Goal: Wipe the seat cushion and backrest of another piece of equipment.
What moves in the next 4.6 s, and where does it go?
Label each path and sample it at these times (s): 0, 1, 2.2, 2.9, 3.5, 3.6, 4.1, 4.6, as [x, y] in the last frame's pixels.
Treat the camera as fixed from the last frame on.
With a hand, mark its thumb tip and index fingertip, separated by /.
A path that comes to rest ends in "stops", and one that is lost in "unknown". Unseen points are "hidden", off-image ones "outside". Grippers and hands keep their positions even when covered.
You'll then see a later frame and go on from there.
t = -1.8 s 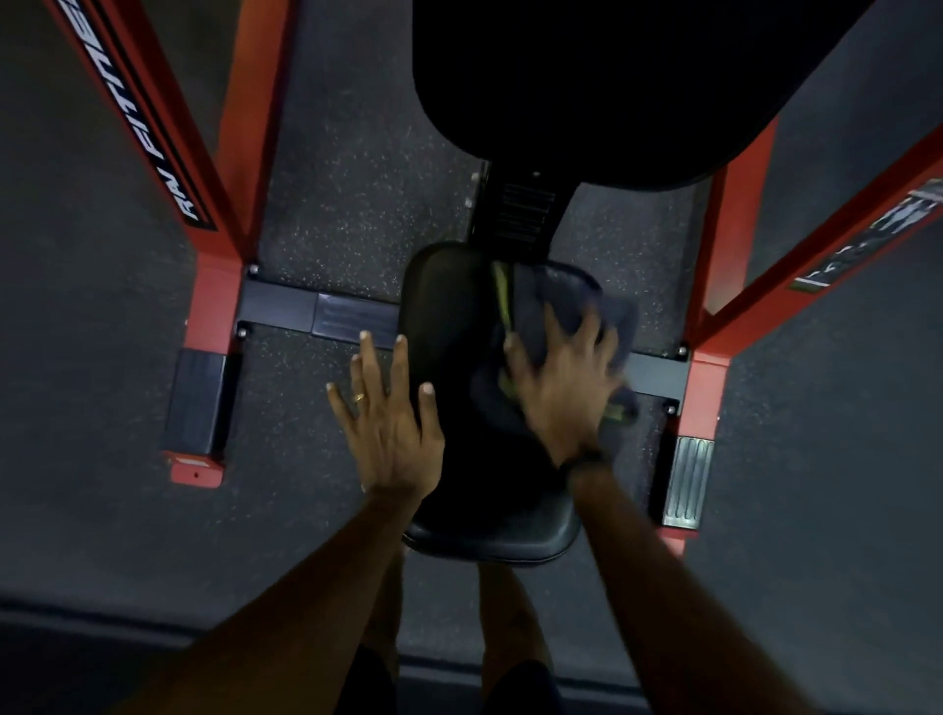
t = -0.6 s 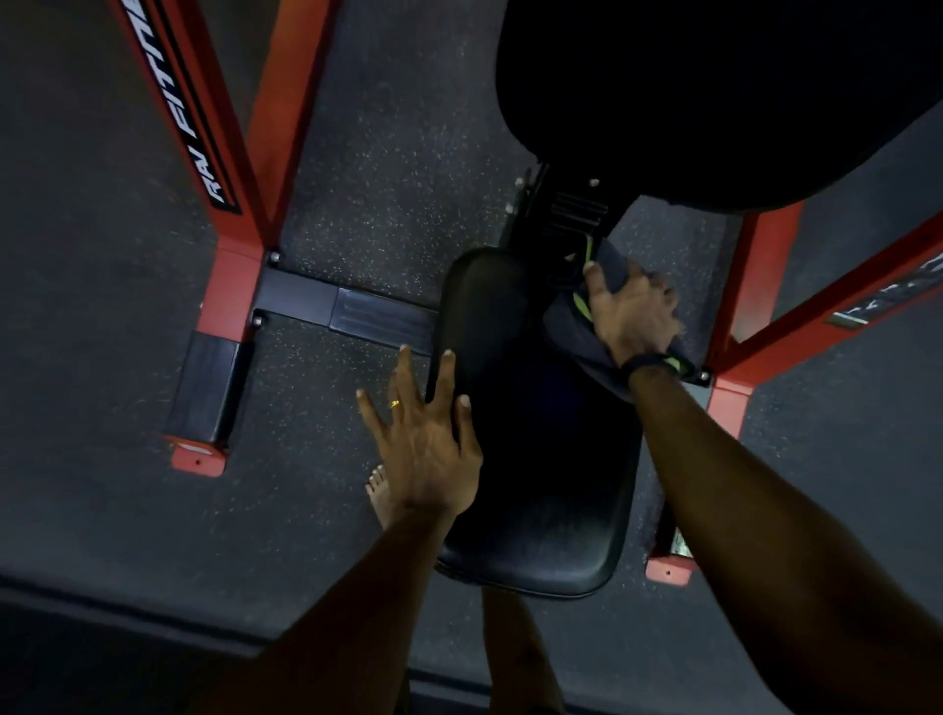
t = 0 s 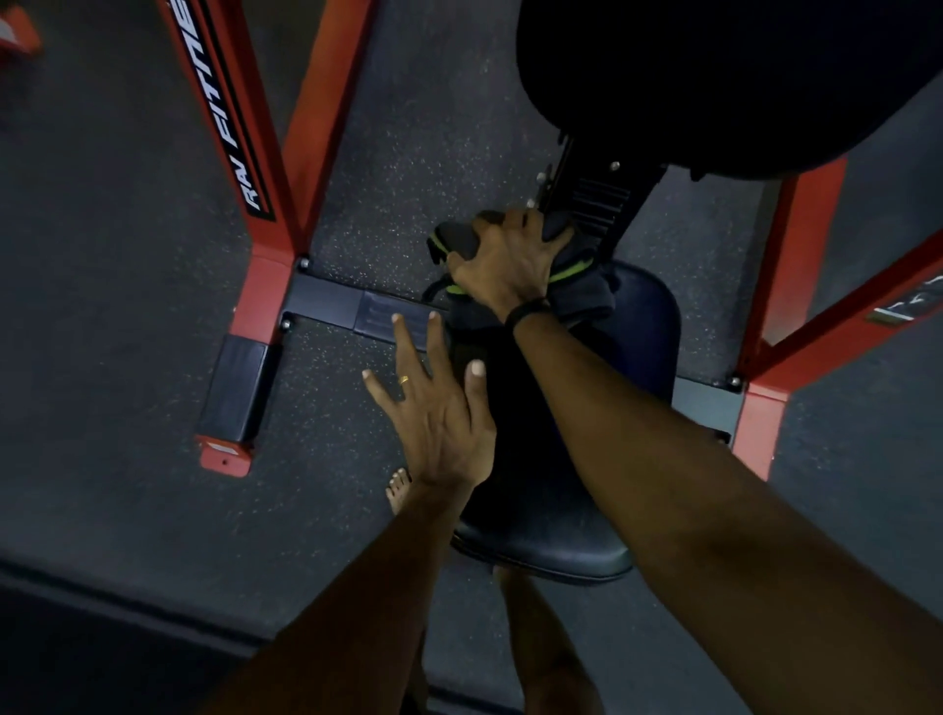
dark grey cloth with green trim: [523, 273] [562, 308] [646, 331] [640, 304] [513, 267] [512, 272] [489, 478] [604, 477]
left hand: [471, 355]/[431, 318] [454, 372]/[424, 337] [505, 382]/[453, 348] [504, 380]/[456, 348] [484, 367]/[437, 335] [476, 365]/[424, 334] [343, 336]/[333, 318] [494, 364]/[463, 317]
right hand: [460, 263]/[480, 247] [526, 297]/[551, 264] [655, 283]/[678, 288] [634, 254]/[658, 270] [443, 248]/[470, 236] [441, 264]/[471, 249] [409, 524]/[401, 493] [583, 434]/[630, 401]

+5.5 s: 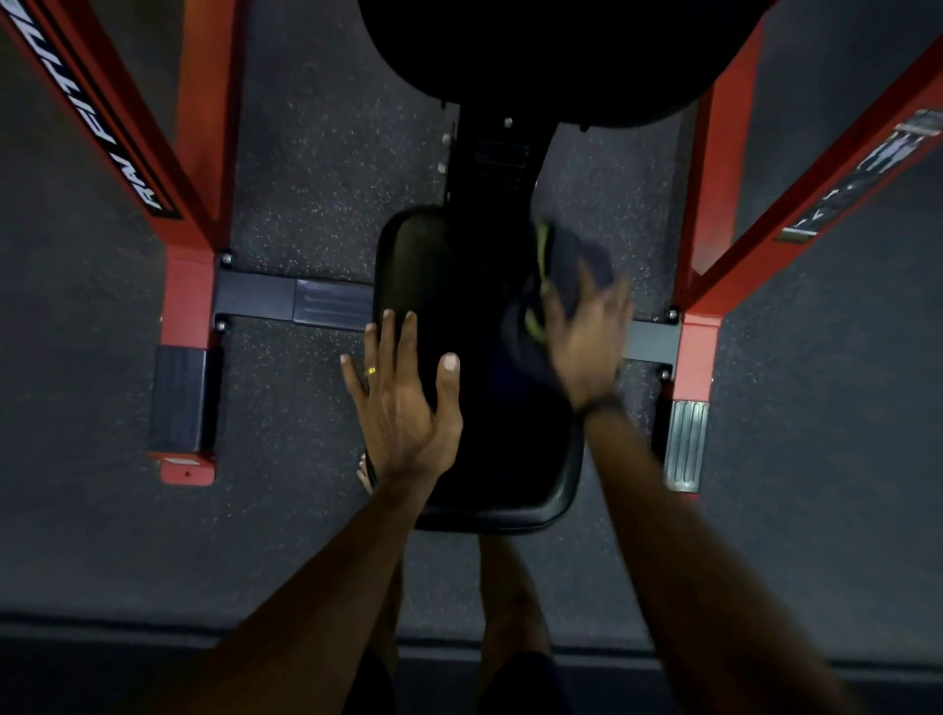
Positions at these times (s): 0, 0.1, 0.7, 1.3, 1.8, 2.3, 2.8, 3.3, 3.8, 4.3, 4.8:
dark grey cloth with green trim: [560, 302] [541, 444] [529, 457] [511, 416] [503, 421] [496, 386] [520, 386] [524, 461] [517, 482] [558, 397] [565, 305]
left hand: [446, 354]/[408, 316] [446, 351]/[407, 312] [435, 353]/[402, 306] [437, 358]/[400, 305] [415, 357]/[365, 304] [386, 362]/[334, 313] [390, 365]/[338, 316] [251, 356]/[222, 314] [323, 376]/[303, 335] [424, 369]/[388, 328] [433, 372]/[394, 328]
right hand: [550, 286]/[584, 263] [517, 437]/[553, 391] [482, 464]/[507, 411] [465, 401]/[476, 357] [455, 428]/[471, 377] [457, 382]/[477, 341] [484, 378]/[506, 342] [502, 456]/[521, 412] [501, 474]/[522, 433] [535, 389]/[565, 356] [560, 288]/[599, 266]

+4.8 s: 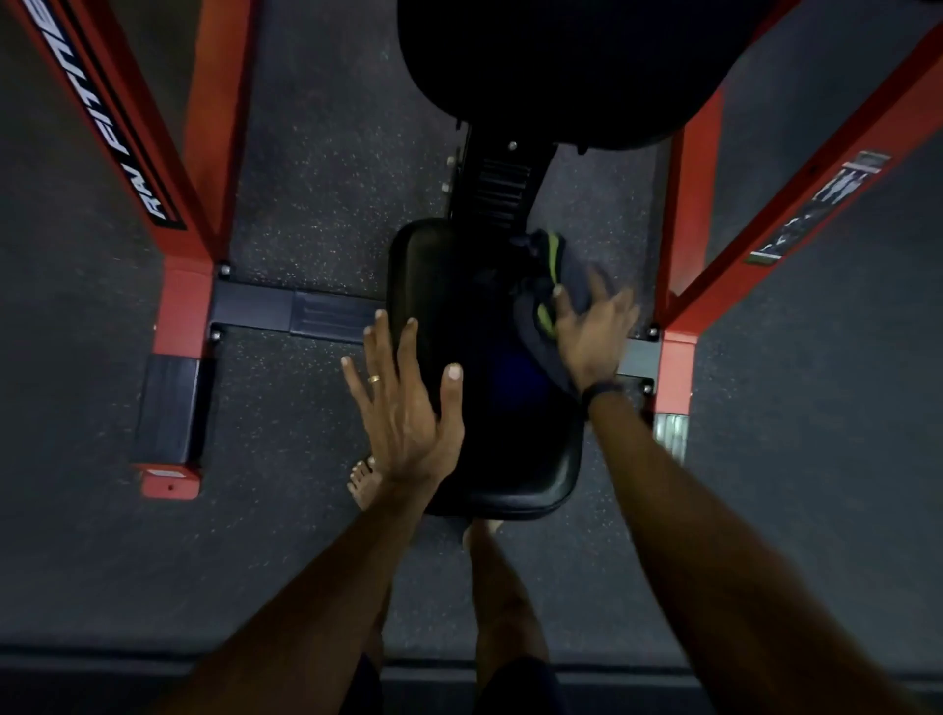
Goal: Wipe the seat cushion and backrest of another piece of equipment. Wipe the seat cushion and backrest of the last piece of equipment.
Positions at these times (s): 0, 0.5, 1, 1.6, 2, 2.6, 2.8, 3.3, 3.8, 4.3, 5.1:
dark grey cloth with green trim: [560, 310] [523, 512] [881, 692] hidden hidden hidden hidden hidden hidden outside outside
left hand: [448, 360]/[409, 323] [471, 474]/[448, 412] outside/[813, 481] unknown
right hand: [557, 294]/[590, 275] [523, 478]/[551, 436] [855, 711]/[927, 608] unknown

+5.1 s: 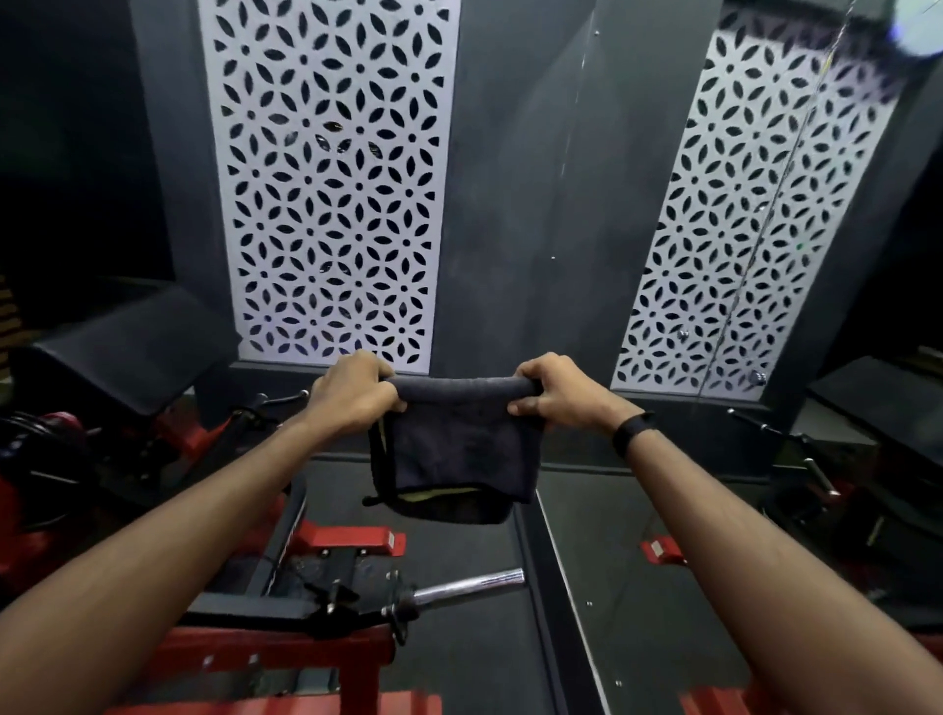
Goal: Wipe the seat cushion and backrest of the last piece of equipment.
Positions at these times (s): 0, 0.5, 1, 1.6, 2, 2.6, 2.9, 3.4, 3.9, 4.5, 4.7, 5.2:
dark grey cloth with green trim: [457, 445] [468, 380] [402, 331] [347, 352] [356, 347] [355, 306] [348, 301] [283, 296] [233, 328] [188, 328] [156, 332] [90, 326]
left hand: [402, 407]/[390, 406] [429, 347]/[429, 346] [372, 315]/[373, 308] [315, 358]/[317, 333] [336, 349]/[317, 324] [344, 291]/[334, 288] [329, 289]/[326, 279] [251, 280]/[250, 277] [203, 322]/[196, 310] [143, 324]/[138, 315] [111, 327]/[103, 317] [30, 316]/[4, 309]
right hand: [514, 409]/[521, 404] [502, 358]/[502, 351] [419, 320]/[421, 315] [347, 332]/[339, 319] [356, 326]/[339, 308] [348, 283]/[340, 273] [340, 272]/[336, 263] [282, 271]/[278, 260] [242, 303]/[230, 296] [205, 304]/[198, 299] [175, 308]/[169, 304] [79, 293]/[68, 287]

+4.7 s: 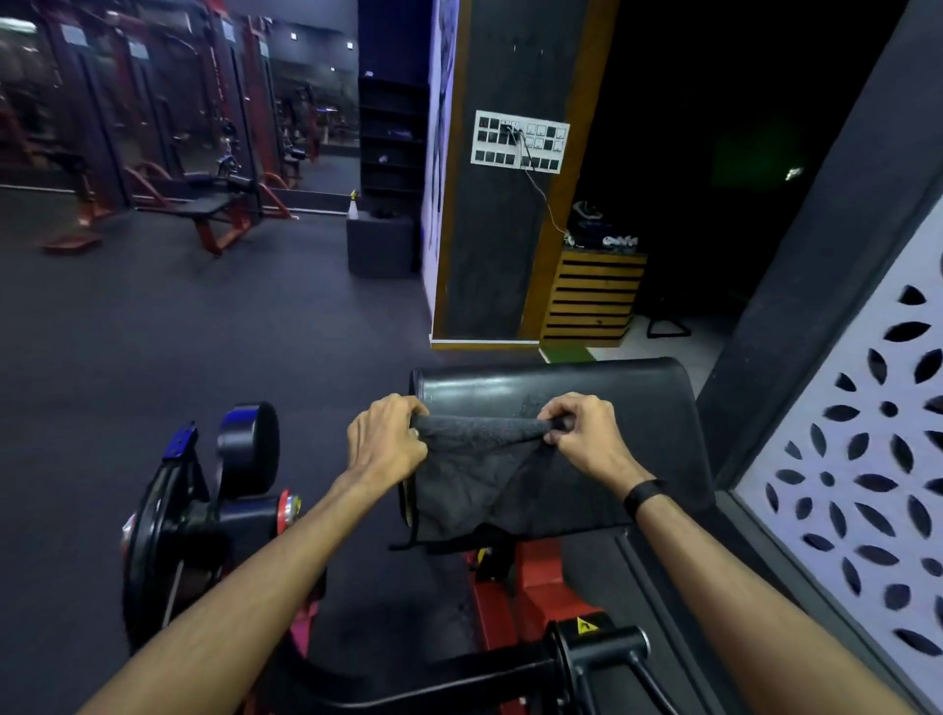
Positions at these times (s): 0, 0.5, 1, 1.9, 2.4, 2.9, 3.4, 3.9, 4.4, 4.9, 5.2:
dark grey cloth with green trim: [471, 472] [476, 390] [484, 382] [665, 382] [671, 470] [690, 446] [643, 430] [652, 481] [582, 442] [630, 411] [617, 431]
left hand: [408, 431]/[424, 406] [420, 351]/[415, 330] [429, 348]/[416, 341] [558, 351]/[548, 340] [569, 369]/[556, 349] [570, 372]/[559, 356] [572, 375]/[560, 361] [571, 375]/[560, 362] [577, 363]/[565, 348] [579, 381]/[567, 369] [579, 388]/[566, 369]
right hand: [556, 441]/[543, 432] [506, 339]/[508, 326] [425, 369]/[432, 365] [627, 363]/[642, 355] [657, 444]/[680, 448] [681, 418]/[698, 420] [633, 402]/[645, 399] [650, 464]/[665, 469] [558, 426]/[571, 413] [628, 383]/[638, 383] [601, 412]/[613, 401]

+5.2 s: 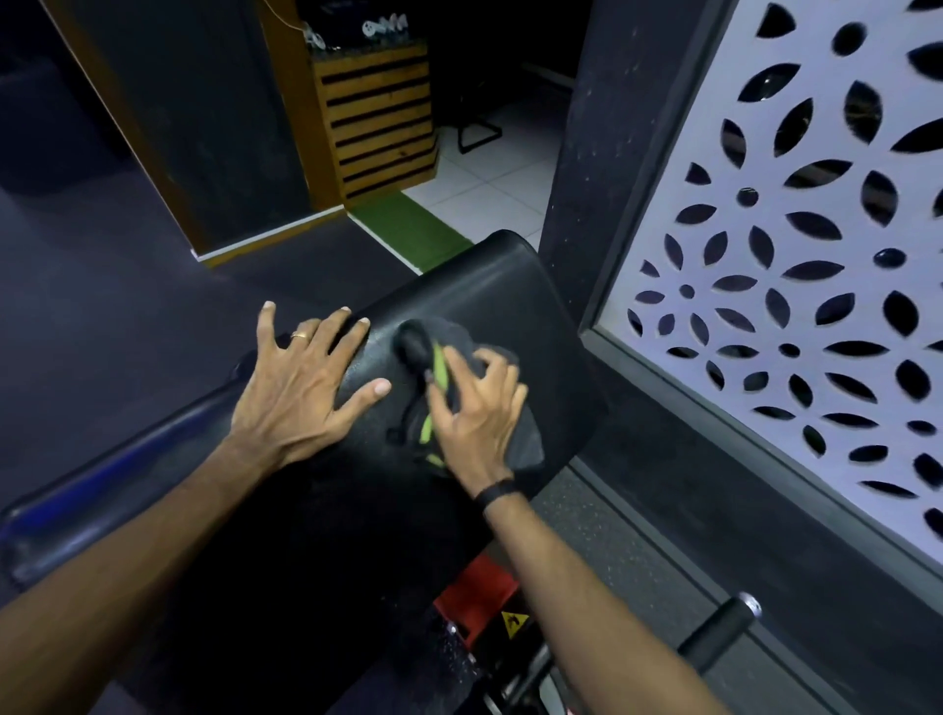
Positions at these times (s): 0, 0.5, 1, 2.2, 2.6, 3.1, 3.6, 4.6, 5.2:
dark grey cloth with green trim: [469, 401] [570, 397] [409, 554] [388, 507] [414, 451] [200, 659] [377, 615] [483, 489] [359, 599]
left hand: [382, 376]/[352, 331] [384, 378]/[355, 329] [278, 435]/[258, 398] [191, 419]/[145, 393] [167, 419]/[160, 383] [11, 537]/[42, 500] [207, 456]/[172, 422] [242, 466]/[180, 414] [231, 463]/[185, 417]
right hand: [436, 380]/[447, 354] [564, 380]/[595, 375] [379, 550]/[399, 520] [349, 531]/[350, 476] [382, 417]/[406, 392] [129, 703]/[114, 640] [351, 642]/[340, 589] [462, 487]/[473, 446] [336, 590]/[352, 549]

